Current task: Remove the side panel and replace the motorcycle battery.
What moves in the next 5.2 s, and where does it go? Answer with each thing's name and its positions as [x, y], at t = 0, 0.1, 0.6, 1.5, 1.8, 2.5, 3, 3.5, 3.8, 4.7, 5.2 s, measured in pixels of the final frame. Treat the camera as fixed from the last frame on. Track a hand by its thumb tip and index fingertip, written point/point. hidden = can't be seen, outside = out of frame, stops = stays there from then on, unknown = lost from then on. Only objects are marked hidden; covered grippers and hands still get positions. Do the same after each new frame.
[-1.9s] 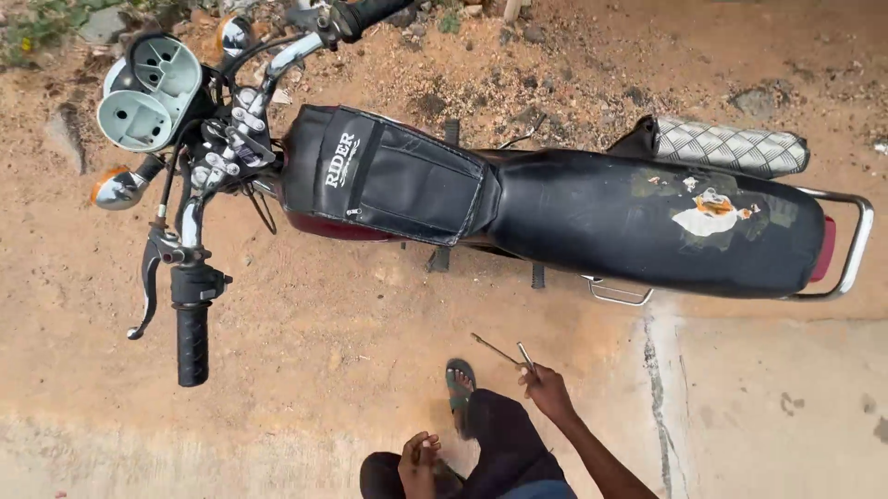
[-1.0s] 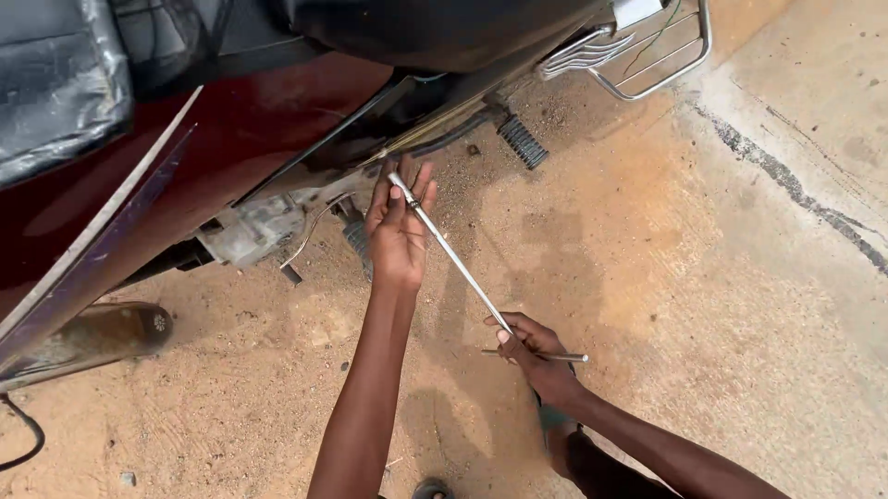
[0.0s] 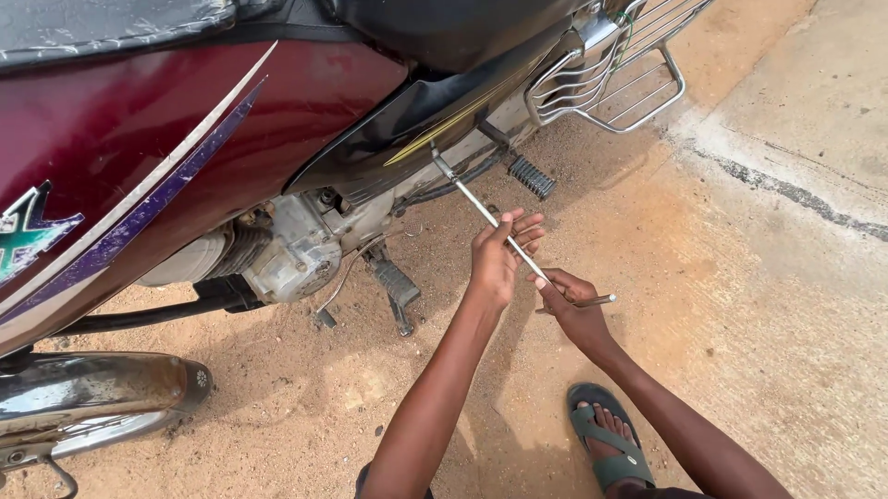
steel T-handle socket wrench: [506, 237] [502, 231] [498, 231] [495, 231] [488, 226] [486, 237] [478, 231] stops
left hand: [505, 214]/[515, 211] [523, 223]/[536, 221] [510, 212]/[534, 220] [503, 205]/[517, 212] [500, 203]/[516, 206] [496, 209]/[511, 209] [493, 209]/[510, 211] [495, 205]/[514, 203] [497, 207]/[514, 206] [502, 203]/[526, 212] [492, 200]/[510, 202]
right hand: [537, 283]/[528, 280] [538, 283]/[535, 275] [584, 287]/[582, 275] [575, 317]/[580, 302] [550, 298]/[550, 291] [556, 315]/[554, 289] [545, 314]/[538, 290] [560, 292]/[571, 265] [559, 297]/[545, 290] [560, 340]/[549, 325] [532, 349]/[516, 337]

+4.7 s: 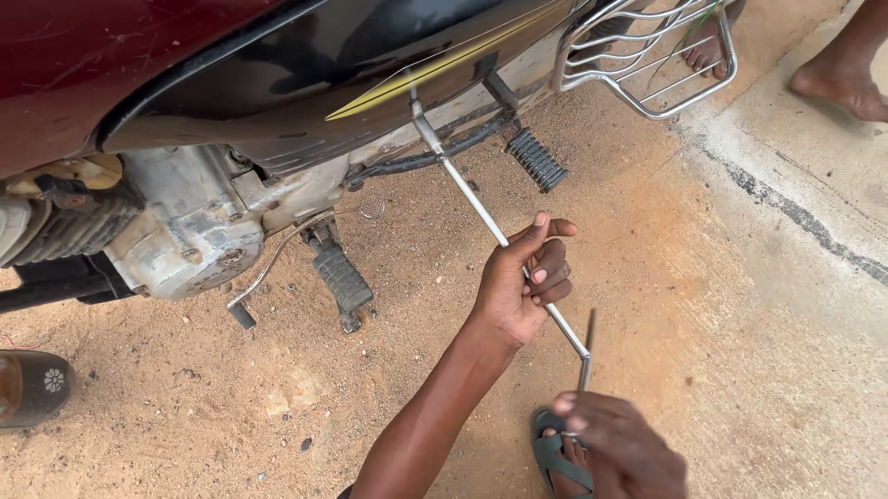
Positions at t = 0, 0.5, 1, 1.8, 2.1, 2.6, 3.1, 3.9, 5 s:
steel T-handle socket wrench: [504, 243] [508, 247] [499, 249] [494, 250] [494, 250] [491, 254] [492, 249] [556, 276] [598, 348]
left hand: [542, 217]/[574, 235] [528, 210]/[552, 216] [497, 196]/[517, 200] [462, 186]/[471, 182] [461, 185]/[471, 179] [452, 184]/[462, 174] [457, 180]/[467, 173] [533, 196]/[534, 168] [480, 275]/[486, 257]
right hand: [590, 414]/[582, 397] [556, 430]/[539, 415] [542, 427]/[527, 405] [600, 380]/[560, 381] [555, 444]/[565, 400] [576, 413]/[566, 394] [567, 433]/[562, 407] [579, 368]/[558, 350] [634, 388]/[637, 373]

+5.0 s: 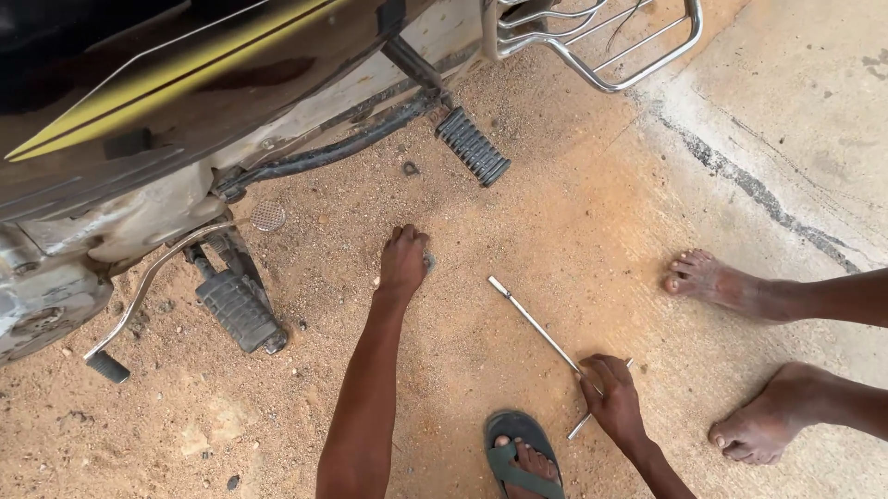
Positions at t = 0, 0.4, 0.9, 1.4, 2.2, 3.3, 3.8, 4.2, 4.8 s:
black side panel with yellow stripe: [166, 76] [166, 76] [166, 76] [166, 76] [166, 76] [166, 76] [166, 76] [166, 76] [343, 38]
small metal bolt: hidden [406, 272] [381, 305] [389, 298] [436, 308] [437, 305] [454, 336] stops
dark round washer: [429, 261] [429, 261] [415, 266] [413, 263] [434, 296] [438, 303] [452, 333] stops
left hand: [417, 260]/[422, 240] [398, 277]/[400, 268] [377, 309]/[375, 299] [383, 302]/[381, 286] [432, 308]/[433, 295] [436, 316]/[434, 303] [414, 309]/[410, 293] [51, 324]/outside outside/[3, 44]
right hand: [579, 374]/[582, 358] [458, 287]/[454, 267] [428, 269]/[426, 264] [420, 268]/[420, 257] [443, 300]/[438, 286] [440, 317]/[437, 300] [448, 327]/[449, 293] outside outside

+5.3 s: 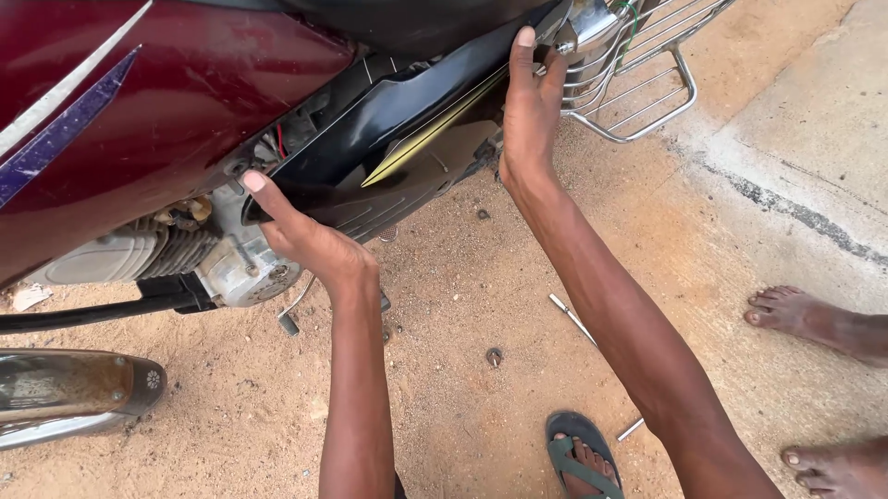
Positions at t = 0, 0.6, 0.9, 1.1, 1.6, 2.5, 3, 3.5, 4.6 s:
black side panel with yellow stripe: [391, 150] [424, 312] [411, 394] [422, 407] [426, 408] [401, 428] stops
small metal bolt: [495, 359] [495, 359] [486, 344] [479, 333] [458, 302] hidden hidden hidden hidden
dark round washer: [494, 356] [494, 356] [485, 341] [478, 330] [458, 299] hidden hidden hidden hidden
dusty plastic battery cover: hidden [417, 130] [417, 130] [417, 130] [417, 130] [417, 130] [425, 109] [403, 220] [365, 266]
white twisted tie wire: [377, 67] [377, 67] [377, 67] [377, 67] [377, 67] [374, 132] [345, 102] [332, 137] [332, 137]
left hand: [261, 183]/[285, 198] [306, 345]/[332, 345] [342, 372]/[328, 397] [357, 380]/[343, 399] [360, 373]/[332, 387] [362, 137]/[361, 158] [379, 104]/[384, 110] [238, 286]/[235, 282] [224, 206]/[226, 189]
right hand: [525, 49]/[554, 47] [503, 234]/[505, 218] [480, 334]/[484, 348] [481, 354]/[482, 377] [444, 305]/[451, 309] [372, 151]/[392, 156] [377, 152]/[379, 139] [408, 255]/[422, 240] [291, 316]/[290, 297]

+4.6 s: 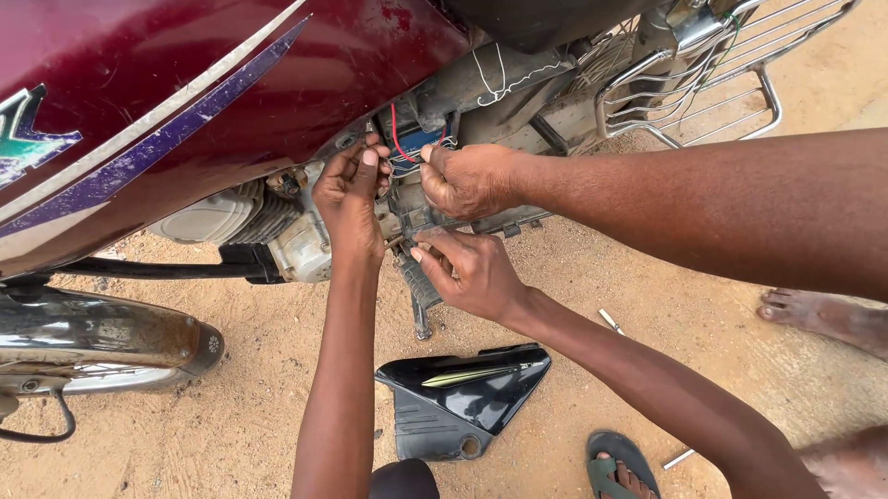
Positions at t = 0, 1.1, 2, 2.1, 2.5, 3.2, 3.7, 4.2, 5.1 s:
dusty plastic battery cover: [486, 219] [533, 183] stops
red battery wire: [400, 146] [382, 109] [406, 132] [406, 110] [396, 148] [402, 146] [403, 145] [399, 142] [393, 135]
left hand: [374, 150]/[373, 137] [378, 138]/[390, 143] [355, 161]/[362, 170] [356, 167]/[365, 176] [408, 163]/[406, 161] [417, 160]/[409, 151] [419, 160]/[413, 159] [408, 155]/[406, 150] [408, 155]/[406, 145]
right hand: [419, 254]/[419, 237] [385, 116]/[387, 119] [396, 112]/[390, 110] [414, 116]/[407, 100] [464, 134]/[452, 119] [434, 181]/[424, 156] [430, 152]/[423, 130] [419, 157]/[414, 149] [419, 157]/[416, 145]

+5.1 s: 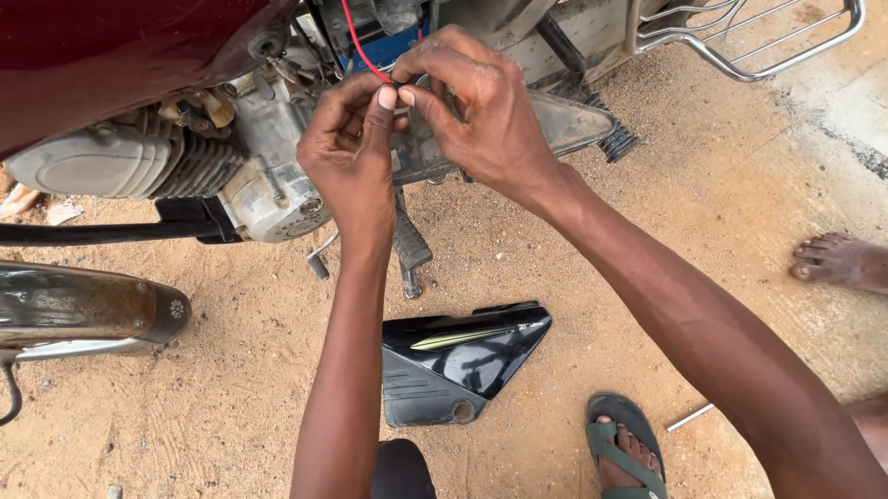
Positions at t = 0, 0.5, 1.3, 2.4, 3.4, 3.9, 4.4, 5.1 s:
red battery wire: [370, 65] [363, 81] [365, 71] [360, 75] [358, 89] [341, 52] [364, 75] [350, 53]
left hand: [389, 92]/[386, 79] [377, 110]/[384, 117] [394, 87]/[386, 80] [378, 101]/[366, 63] [371, 124]/[377, 135] [370, 75]/[380, 86] [366, 121]/[355, 99] [368, 60]/[371, 85]
right hand: [404, 95]/[399, 78] [414, 87]/[386, 78] [400, 70]/[398, 64] [402, 99]/[402, 68] [395, 99]/[382, 88] [384, 91]/[381, 75] [403, 77]/[395, 78] [409, 88]/[399, 64]

